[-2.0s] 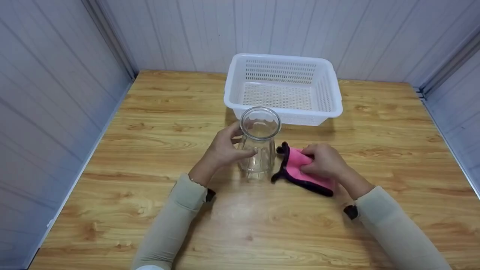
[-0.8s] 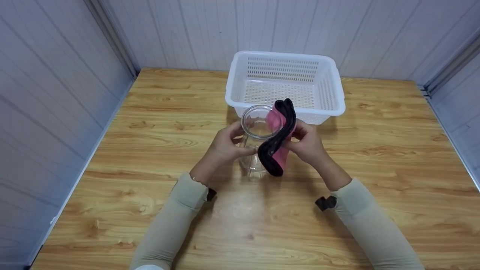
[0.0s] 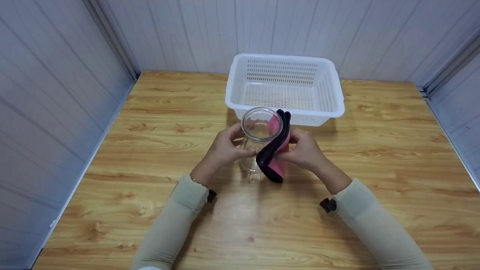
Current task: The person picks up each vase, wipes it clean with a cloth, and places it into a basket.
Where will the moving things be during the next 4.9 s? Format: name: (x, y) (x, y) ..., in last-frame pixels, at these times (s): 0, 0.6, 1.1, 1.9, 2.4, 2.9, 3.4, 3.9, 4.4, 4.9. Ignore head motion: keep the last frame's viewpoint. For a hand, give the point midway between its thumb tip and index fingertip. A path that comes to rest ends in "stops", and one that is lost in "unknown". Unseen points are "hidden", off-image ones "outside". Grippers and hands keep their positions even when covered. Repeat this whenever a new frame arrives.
pink cloth with black edge: (277, 147) (277, 159) (278, 162) (279, 151) (278, 145) (279, 160) (279, 159) (277, 148) (275, 151) (277, 161)
right hand: (273, 148) (275, 159) (276, 164) (279, 147) (277, 144) (276, 157) (276, 155) (276, 142) (272, 146) (273, 153)

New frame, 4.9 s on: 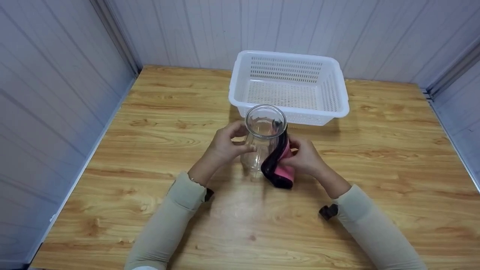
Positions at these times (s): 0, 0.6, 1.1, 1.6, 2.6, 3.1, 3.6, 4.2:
pink cloth with black edge: (280, 160) (279, 143) (279, 158) (279, 159) (281, 145) (282, 157) (282, 159) (282, 150)
right hand: (276, 152) (279, 139) (275, 151) (277, 153) (281, 139) (280, 150) (279, 153) (281, 144)

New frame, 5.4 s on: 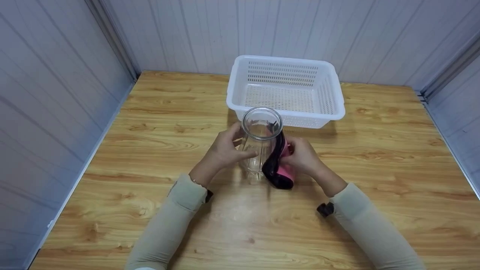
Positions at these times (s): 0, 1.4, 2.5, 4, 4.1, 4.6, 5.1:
pink cloth with black edge: (280, 160) (278, 149) (279, 156) (278, 160) (278, 161) (278, 152) (279, 151)
right hand: (277, 155) (276, 145) (278, 149) (276, 155) (276, 154) (277, 146) (278, 146)

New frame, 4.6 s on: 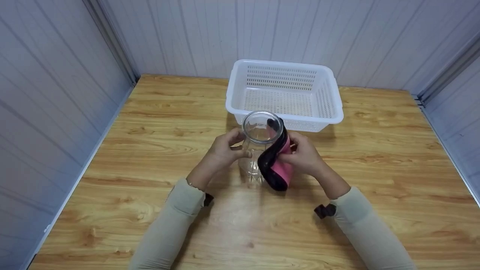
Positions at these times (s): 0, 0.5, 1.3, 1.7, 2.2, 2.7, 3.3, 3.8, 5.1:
pink cloth with black edge: (277, 156) (278, 155) (279, 165) (279, 158) (279, 155) (279, 166) (278, 162) (278, 153) (279, 158)
right hand: (277, 150) (277, 149) (278, 158) (279, 151) (277, 149) (278, 160) (278, 154) (277, 147) (278, 150)

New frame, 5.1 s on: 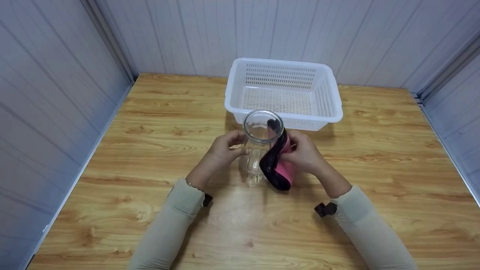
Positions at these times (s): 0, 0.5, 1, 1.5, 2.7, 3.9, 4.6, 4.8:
right hand: (277, 149) (276, 147) (275, 158) (276, 158) (274, 159) (277, 146) (275, 156) (276, 159)

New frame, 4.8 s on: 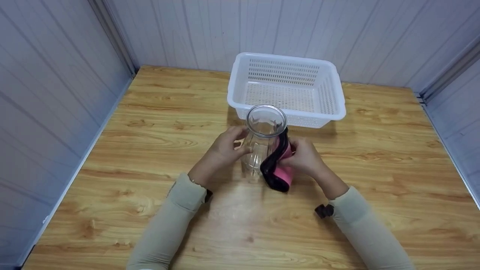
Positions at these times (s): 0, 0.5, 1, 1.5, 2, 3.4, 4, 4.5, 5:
pink cloth with black edge: (278, 161) (278, 158) (278, 150) (279, 154) (280, 160) (278, 159) (278, 163) (278, 158) (278, 151)
right hand: (277, 156) (278, 149) (278, 141) (277, 147) (279, 153) (276, 150) (277, 153) (278, 148) (278, 142)

